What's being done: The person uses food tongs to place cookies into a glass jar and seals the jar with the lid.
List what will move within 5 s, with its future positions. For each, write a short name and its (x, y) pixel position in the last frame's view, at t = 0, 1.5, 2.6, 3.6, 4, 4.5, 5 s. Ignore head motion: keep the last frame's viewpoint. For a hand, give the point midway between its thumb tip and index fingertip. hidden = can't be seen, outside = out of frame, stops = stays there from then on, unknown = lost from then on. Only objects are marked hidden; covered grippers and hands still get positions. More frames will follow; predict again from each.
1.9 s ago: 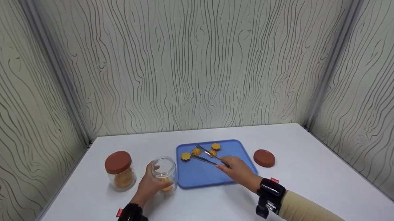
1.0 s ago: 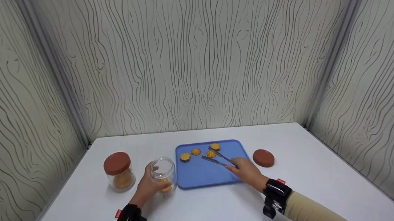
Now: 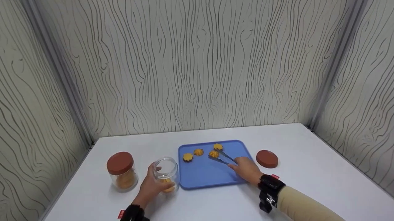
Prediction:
metal food tongs: (226, 159) (223, 160) (226, 157) (212, 155) (203, 156) (188, 161) (179, 167)
swirled golden cookie: (214, 154) (212, 155) (211, 149) (197, 147) (186, 148) (170, 156) (162, 164)
right hand: (236, 172) (232, 171) (237, 170) (224, 167) (215, 168) (202, 174) (192, 179)

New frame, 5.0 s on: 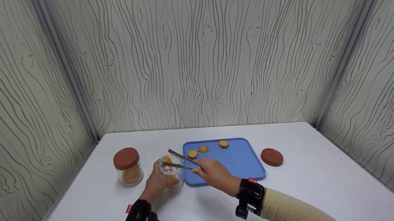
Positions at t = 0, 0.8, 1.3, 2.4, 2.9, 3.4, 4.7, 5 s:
metal food tongs: (185, 163) (208, 160) (211, 161) (209, 160) (207, 160) (206, 160) (210, 159) (212, 159)
right hand: (197, 176) (218, 173) (223, 175) (219, 174) (218, 172) (216, 171) (219, 171) (222, 172)

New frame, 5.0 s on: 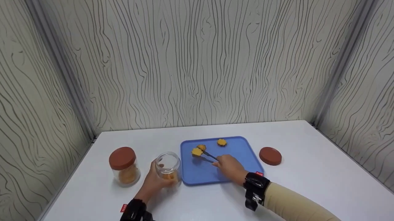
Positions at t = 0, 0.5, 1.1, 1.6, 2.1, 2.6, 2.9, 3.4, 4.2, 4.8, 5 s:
metal food tongs: (210, 158) (213, 158) (215, 157) (212, 156) (204, 156) (197, 159) (190, 162) (185, 164) (201, 158) (210, 158) (213, 157)
flat scalloped yellow cookie: (197, 152) (200, 151) (200, 149) (196, 146) (189, 147) (180, 150) (173, 154) (169, 157) hidden hidden hidden
right hand: (220, 171) (224, 172) (226, 171) (222, 169) (215, 168) (208, 172) (201, 174) (197, 176) (212, 172) (220, 171) (222, 171)

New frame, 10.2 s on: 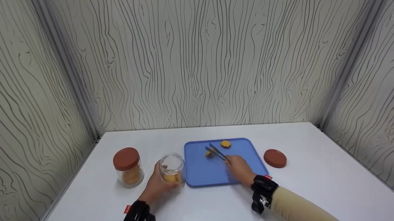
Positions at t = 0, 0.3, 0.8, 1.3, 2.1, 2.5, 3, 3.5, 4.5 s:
metal food tongs: (220, 155) (222, 156) (221, 163) (220, 163) (221, 157) (218, 154) (211, 152) (199, 156) (194, 161)
swirled golden cookie: (210, 153) (209, 159) (209, 159) (209, 158) (208, 149) (204, 146) (196, 143) (182, 148) (171, 166)
right hand: (229, 168) (231, 169) (230, 174) (230, 172) (231, 166) (229, 164) (223, 161) (211, 165) (205, 169)

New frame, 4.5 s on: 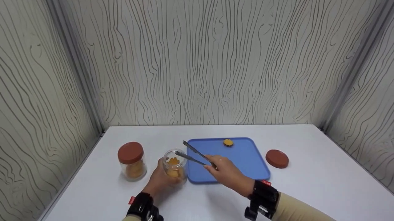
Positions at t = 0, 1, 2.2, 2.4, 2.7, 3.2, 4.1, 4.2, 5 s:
metal food tongs: (197, 157) (235, 155) (238, 149) (238, 149) (237, 149) (235, 149) (237, 152) (236, 152) (219, 155)
flat scalloped yellow cookie: (228, 142) (228, 142) (228, 142) (228, 142) (229, 143) (228, 142) (226, 143) (225, 143) (206, 145)
right hand: (208, 166) (243, 165) (247, 161) (247, 160) (245, 161) (243, 161) (247, 162) (246, 162) (230, 164)

